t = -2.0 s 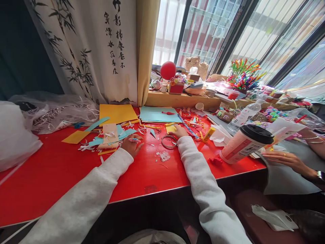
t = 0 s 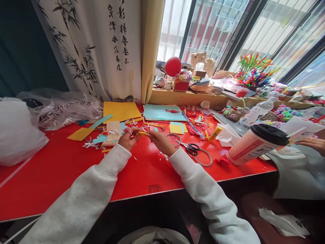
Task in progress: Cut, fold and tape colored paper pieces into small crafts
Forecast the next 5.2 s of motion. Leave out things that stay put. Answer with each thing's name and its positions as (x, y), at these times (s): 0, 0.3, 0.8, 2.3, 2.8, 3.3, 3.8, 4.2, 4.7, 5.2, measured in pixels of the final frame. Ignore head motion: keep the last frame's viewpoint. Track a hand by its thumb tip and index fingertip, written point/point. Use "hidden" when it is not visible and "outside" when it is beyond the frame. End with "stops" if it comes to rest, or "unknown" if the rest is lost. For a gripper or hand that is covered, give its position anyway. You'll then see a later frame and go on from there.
rolled yellow paper piece: (144, 134) (145, 135) (144, 136) (143, 144) (143, 143) (144, 141) (144, 141) stops
left hand: (143, 135)/(141, 131) (144, 136)/(140, 133) (145, 138)/(143, 132) (145, 138)/(141, 142) (145, 137)/(143, 140) stops
right hand: (148, 135)/(145, 137) (146, 137)/(145, 136) (146, 138)/(148, 138) (147, 142)/(148, 141) (149, 140)/(149, 138) (149, 137)/(148, 138) (149, 139)/(149, 139) (149, 140)/(148, 140) (149, 139)/(149, 140) (148, 142)/(148, 142)

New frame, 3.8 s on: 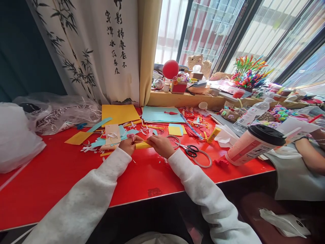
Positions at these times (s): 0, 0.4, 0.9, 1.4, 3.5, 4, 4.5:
rolled yellow paper piece: (143, 144) (143, 146) (143, 145) (142, 147) (145, 131) stops
left hand: (143, 142)/(143, 141) (144, 142)/(143, 140) (145, 143)/(143, 142) (144, 142)/(143, 142) (142, 133)/(145, 128) (173, 131)/(167, 128) (171, 128)/(170, 126)
right hand: (148, 142)/(148, 142) (148, 143)/(147, 143) (148, 142)/(149, 143) (147, 145)/(147, 145) (184, 124)/(190, 116) (182, 129)/(182, 128) (182, 127)/(182, 125)

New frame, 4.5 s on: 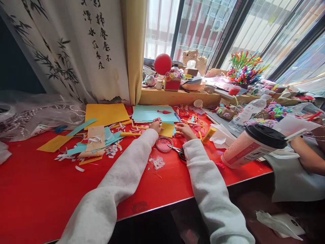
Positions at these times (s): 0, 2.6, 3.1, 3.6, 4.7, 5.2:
yellow paper square: (167, 129) (171, 119) (178, 116) (175, 117) (177, 117) (178, 120)
right hand: (175, 128)/(176, 125) (177, 120)/(178, 122) (181, 120)/(182, 122) (176, 120)/(178, 122) (178, 120)/(178, 122) (180, 124)/(180, 126)

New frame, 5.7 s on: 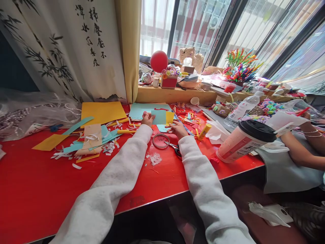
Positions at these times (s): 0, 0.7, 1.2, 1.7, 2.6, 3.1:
yellow paper square: (170, 118) (180, 114) hidden hidden hidden hidden
light blue paper square: (159, 117) (173, 120) (184, 114) (183, 117) stops
stack of small blue and yellow paper squares: (164, 128) (164, 128) (170, 126) stops
left hand: (155, 115)/(154, 116) (162, 123)/(162, 124) (165, 128)/(163, 127) (166, 130)/(164, 124) (164, 127)/(161, 127) (165, 130)/(161, 128)
right hand: (169, 124)/(168, 123) (179, 121)/(180, 124) (188, 116)/(186, 121) (186, 121)/(186, 124) stops

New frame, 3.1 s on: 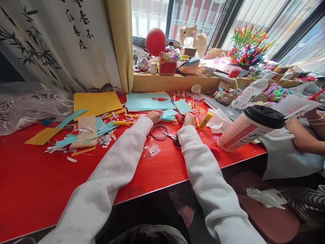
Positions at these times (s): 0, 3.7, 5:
stack of small blue and yellow paper squares: (169, 115) (172, 106) (169, 112)
left hand: (163, 120)/(160, 118) (157, 111)/(157, 106) (165, 113)/(166, 104)
right hand: (186, 112)/(185, 113) (173, 112)/(175, 109) (173, 110)/(175, 105)

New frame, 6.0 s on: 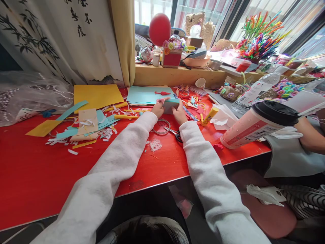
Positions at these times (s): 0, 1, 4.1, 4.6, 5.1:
left hand: (165, 109)/(170, 98) (163, 108)/(169, 98) (164, 101)/(162, 98) (164, 101)/(162, 99) unknown
right hand: (172, 107)/(178, 96) (175, 108)/(174, 100) (175, 104)/(176, 103) stops

